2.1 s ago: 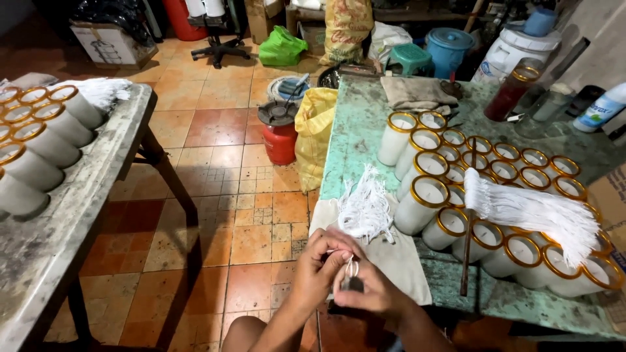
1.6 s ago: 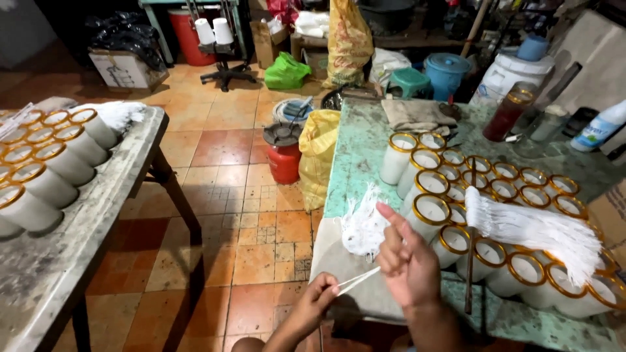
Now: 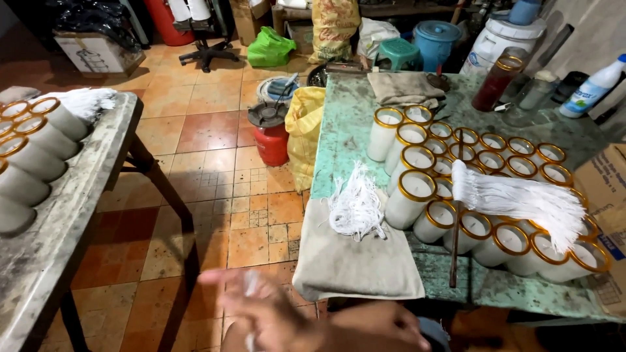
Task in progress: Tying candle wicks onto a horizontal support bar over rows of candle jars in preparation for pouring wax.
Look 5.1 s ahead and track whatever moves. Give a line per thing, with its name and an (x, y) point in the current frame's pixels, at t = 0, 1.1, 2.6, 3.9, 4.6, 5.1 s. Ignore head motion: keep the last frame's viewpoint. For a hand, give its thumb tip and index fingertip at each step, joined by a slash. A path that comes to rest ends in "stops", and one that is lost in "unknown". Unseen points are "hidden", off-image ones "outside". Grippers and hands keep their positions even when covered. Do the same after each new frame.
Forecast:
small bunch of looped white wicks: (250, 291) (394, 235) (391, 238) (424, 298) stops
single white wick string: hidden hidden (174, 319) (367, 262) (374, 266) (358, 257)
right hand: (230, 298)/(214, 276) (378, 224)/(380, 209) (379, 229)/(376, 224) (436, 280)/(430, 279) (433, 279)/(428, 283) (439, 281)/(431, 280)

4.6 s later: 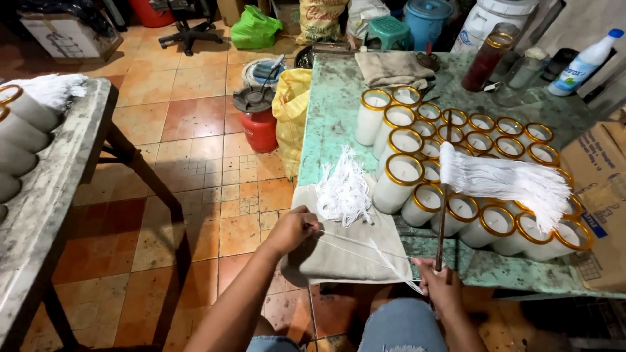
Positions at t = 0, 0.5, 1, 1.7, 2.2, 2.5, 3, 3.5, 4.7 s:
small bunch of looped white wicks: (409, 281) (409, 279) (356, 254) (361, 237) (361, 232) (365, 233) (361, 238) (377, 235) (347, 220)
single white wick string: (360, 248) (345, 241) (338, 244) (336, 233) (333, 226) (335, 231) (341, 228) hidden hidden
left hand: (317, 230)/(318, 232) (305, 229)/(305, 224) (330, 238)/(331, 226) (334, 236)/(334, 237) (328, 230)/(328, 225) (332, 234)/(332, 234) (332, 233)/(331, 232) (354, 260)/(353, 267) (103, 238)/(112, 240)
right hand: (419, 260)/(414, 264) (424, 262)/(417, 261) (342, 249)/(337, 249) (342, 231)/(335, 235) (339, 231)/(338, 234) (342, 230)/(340, 230) (358, 220)/(353, 225) (364, 233)/(370, 181) (328, 232)/(341, 199)

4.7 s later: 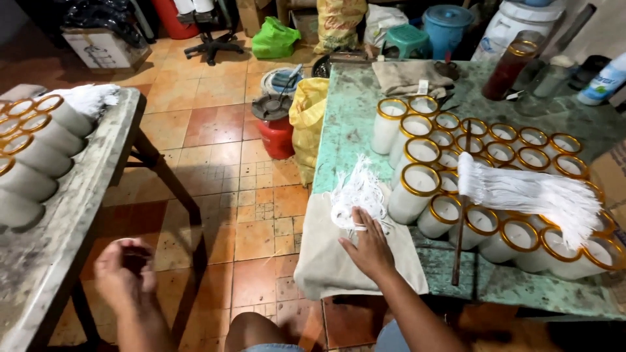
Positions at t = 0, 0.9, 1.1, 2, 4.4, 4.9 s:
small bunch of looped white wicks: (360, 229) (402, 271) (399, 270) (418, 290) hidden hidden
single white wick string: hidden (357, 247) (354, 255) (378, 257) hidden hidden
left hand: (127, 240)/(134, 243) (322, 235)/(324, 234) (326, 232)/(329, 232) (335, 252)/(336, 251) (357, 251)/(357, 246) (346, 243)/(354, 243)
right hand: (340, 241)/(355, 208) (393, 256)/(392, 257) (389, 260)/(388, 264) (447, 262)/(444, 267) unknown

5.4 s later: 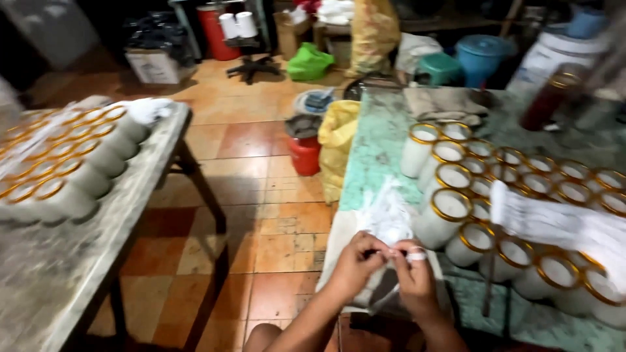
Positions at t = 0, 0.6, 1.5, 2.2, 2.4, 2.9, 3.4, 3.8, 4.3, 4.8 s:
small bunch of looped white wicks: (416, 257) (399, 264) (443, 264) (413, 261) (421, 261) (428, 288) (440, 307) stops
single white wick string: hidden hidden hidden (272, 213) (242, 249) (393, 264) (385, 269) (403, 277) (384, 266) (382, 271)
left hand: (385, 255)/(389, 253) (380, 250)/(381, 249) (347, 239)/(350, 244) (208, 198)/(207, 206) (232, 198)/(231, 198) (377, 254)/(383, 256) (343, 256)/(339, 252) (372, 260)/(371, 263) (347, 243)/(348, 245) (343, 249)/(343, 249)
right hand: (398, 252)/(394, 249) (407, 246)/(402, 243) (444, 242)/(450, 244) (380, 257)/(380, 226) (403, 248)/(397, 239) (413, 277)/(412, 278) (464, 287)/(458, 288) (464, 287)/(458, 284) (444, 288)/(444, 295) (438, 290)/(437, 300)

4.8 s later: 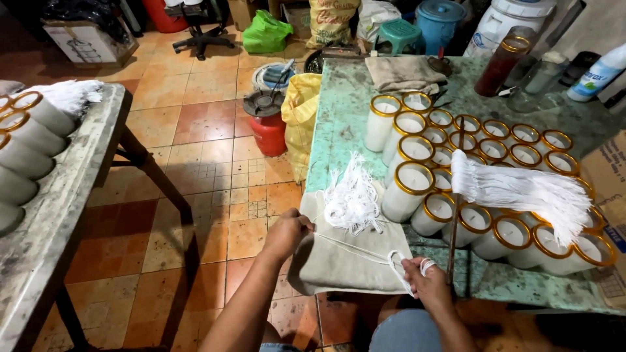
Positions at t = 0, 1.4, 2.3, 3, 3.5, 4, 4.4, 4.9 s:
small bunch of looped white wicks: (405, 276) (362, 274) (377, 238) (382, 241) (368, 246) (365, 258) (467, 258) (364, 232)
single white wick string: (352, 248) (358, 256) (353, 237) (351, 239) (359, 237) hidden hidden hidden
left hand: (312, 230)/(312, 230) (365, 255)/(366, 254) (353, 241)/(352, 242) (350, 240)/(347, 243) (350, 240)/(350, 239) (359, 243)/(362, 243) (335, 231)/(336, 234) (309, 236)/(308, 227)
right hand: (406, 260)/(406, 269) (355, 249)/(346, 254) (360, 235)/(355, 241) (357, 238)/(358, 240) (378, 232)/(373, 229) (346, 282)/(341, 275) (468, 237)/(500, 194) (358, 242)/(360, 210)

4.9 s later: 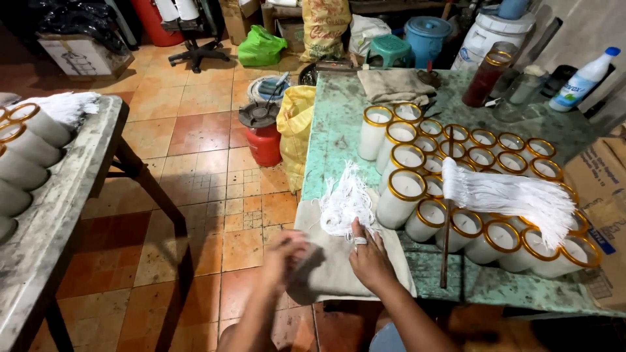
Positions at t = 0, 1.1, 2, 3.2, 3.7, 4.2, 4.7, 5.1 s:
small bunch of looped white wicks: (360, 241) (385, 264) (408, 282) (401, 286) (369, 267) (368, 263) (371, 245) (376, 246)
single white wick string: hidden (354, 248) (346, 270) (332, 263) (356, 261) (353, 254) (346, 239) (349, 237)
left hand: (306, 245)/(305, 236) (345, 239)/(345, 236) (294, 269)/(294, 271) (271, 259)/(265, 254) (359, 259)/(363, 246) (351, 256)/(351, 254) (340, 240)/(341, 236) (345, 240)/(345, 239)
right hand: (354, 250)/(355, 219) (372, 254)/(372, 261) (409, 253)/(411, 262) (402, 267)/(396, 265) (356, 266)/(351, 266) (359, 246)/(357, 252) (350, 244)/(348, 246) (353, 241)/(354, 238)

